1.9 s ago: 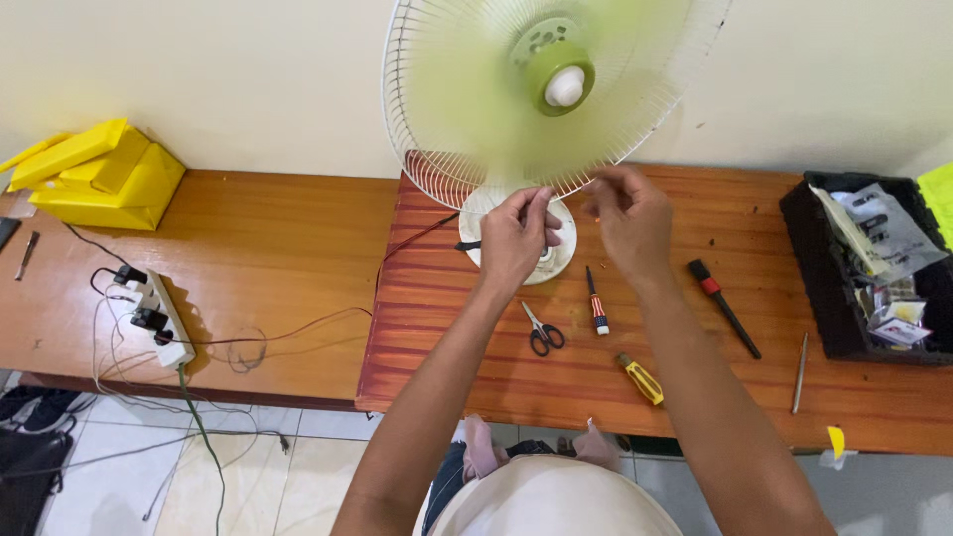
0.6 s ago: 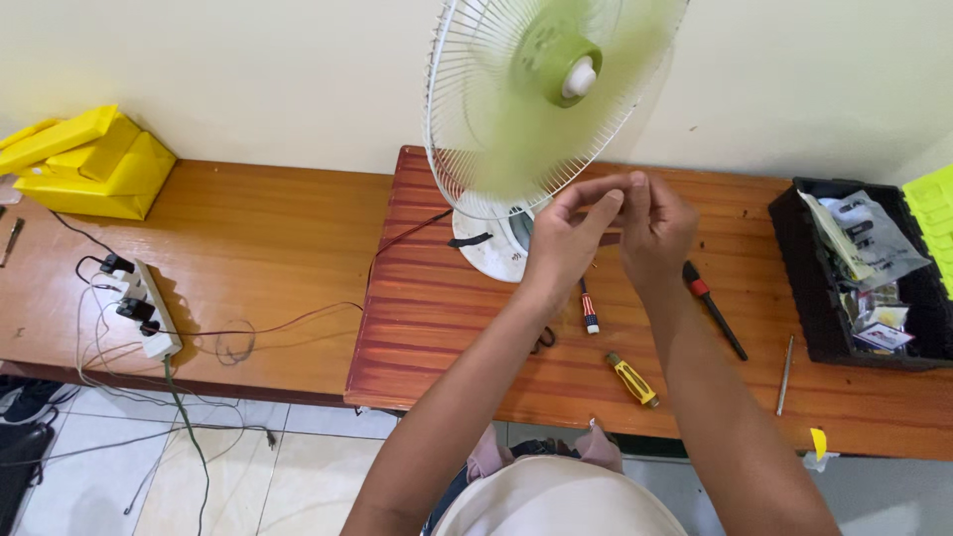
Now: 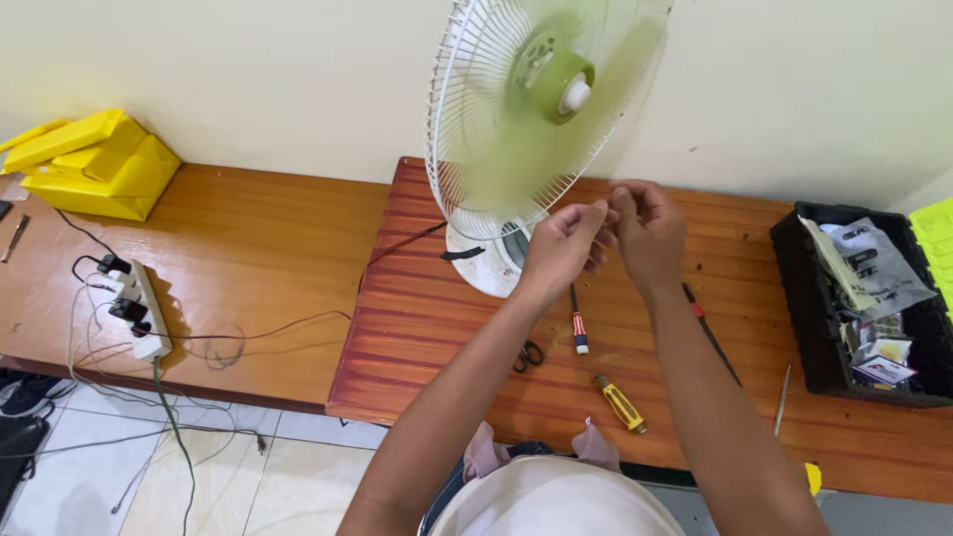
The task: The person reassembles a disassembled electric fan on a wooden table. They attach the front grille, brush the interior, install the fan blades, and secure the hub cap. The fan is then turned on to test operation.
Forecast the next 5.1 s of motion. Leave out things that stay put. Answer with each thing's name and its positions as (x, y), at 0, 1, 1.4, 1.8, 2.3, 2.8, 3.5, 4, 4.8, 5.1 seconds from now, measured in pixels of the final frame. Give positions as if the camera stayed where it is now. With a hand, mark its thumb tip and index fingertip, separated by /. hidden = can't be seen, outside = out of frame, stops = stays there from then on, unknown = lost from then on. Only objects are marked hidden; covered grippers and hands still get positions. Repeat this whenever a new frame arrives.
left hand: (601, 205)/(614, 223) (615, 234)/(617, 250) (621, 239)/(621, 250) (641, 261)/(641, 236) (663, 273)/(659, 275) (681, 273)/(685, 260) (635, 233)/(661, 230) (692, 227)/(691, 211) (725, 222)/(729, 209) (720, 231)/(729, 216)
right hand: (623, 192)/(615, 191) (630, 197)/(621, 212) (679, 170)/(659, 165) (710, 148)/(711, 125) (678, 186)/(676, 180) (713, 197)/(704, 188) (679, 268)/(659, 230) (773, 213)/(769, 195) (814, 193)/(808, 174) (806, 199)/(798, 181)

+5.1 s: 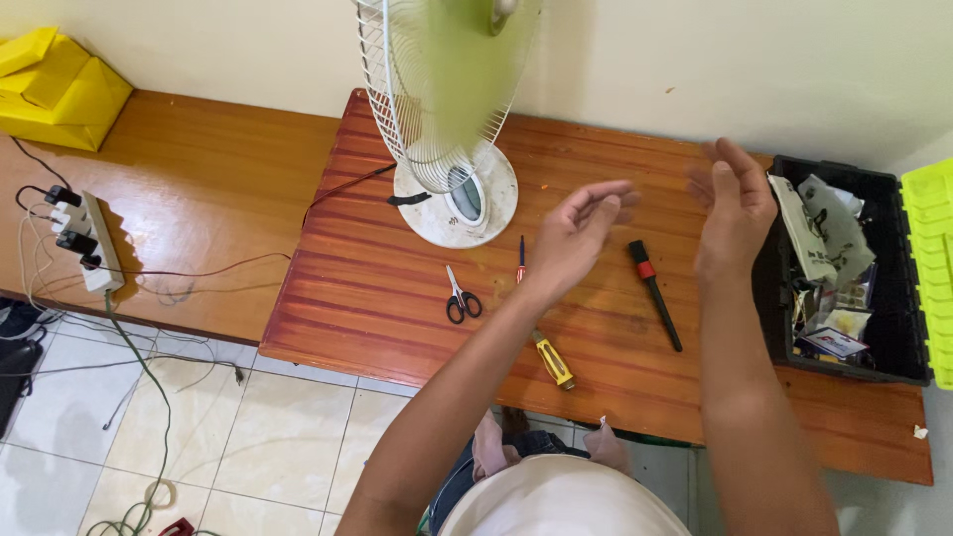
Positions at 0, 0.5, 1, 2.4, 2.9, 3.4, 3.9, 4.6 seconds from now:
left hand: (615, 196)/(632, 179) (606, 221)/(621, 210) (517, 300)/(523, 295) (269, 219)/(307, 222) (541, 150)/(559, 160) (510, 149)/(562, 137) (471, 158)/(506, 148) (493, 123)/(498, 169)
right hand: (723, 162)/(720, 141) (702, 173)/(697, 155) (684, 191)/(680, 174) (635, 154)/(642, 141) (582, 161)/(584, 153) (552, 165)/(553, 110) (524, 176)/(524, 140) (510, 148)/(508, 133)

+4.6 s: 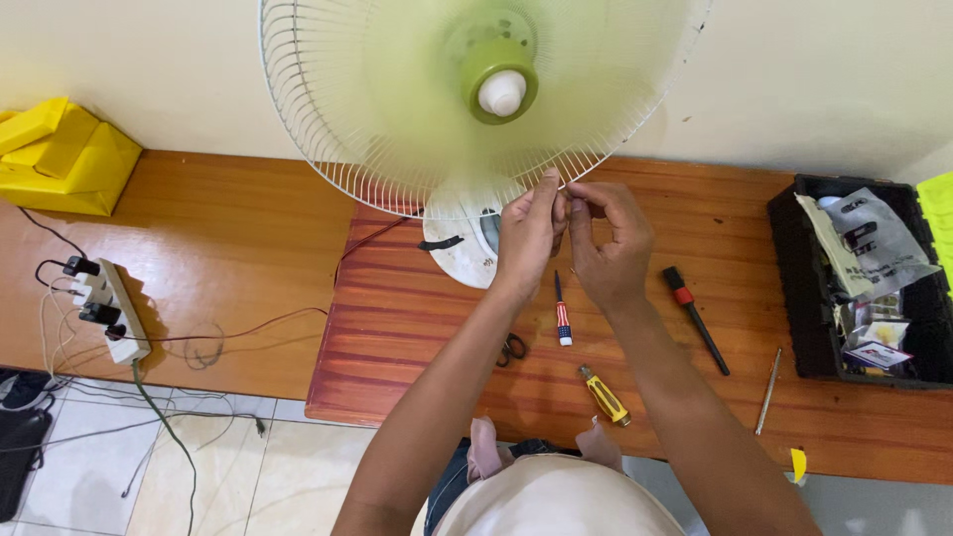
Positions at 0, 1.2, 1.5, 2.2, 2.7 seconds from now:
left hand: (548, 173)/(556, 217) (494, 194)/(467, 163) (466, 203)/(465, 197) (501, 261)/(496, 259) (582, 245)/(577, 230)
right hand: (575, 200)/(573, 186) (531, 210)/(534, 182) (522, 217)/(522, 204) (556, 251)/(546, 241) (591, 227)/(577, 215)

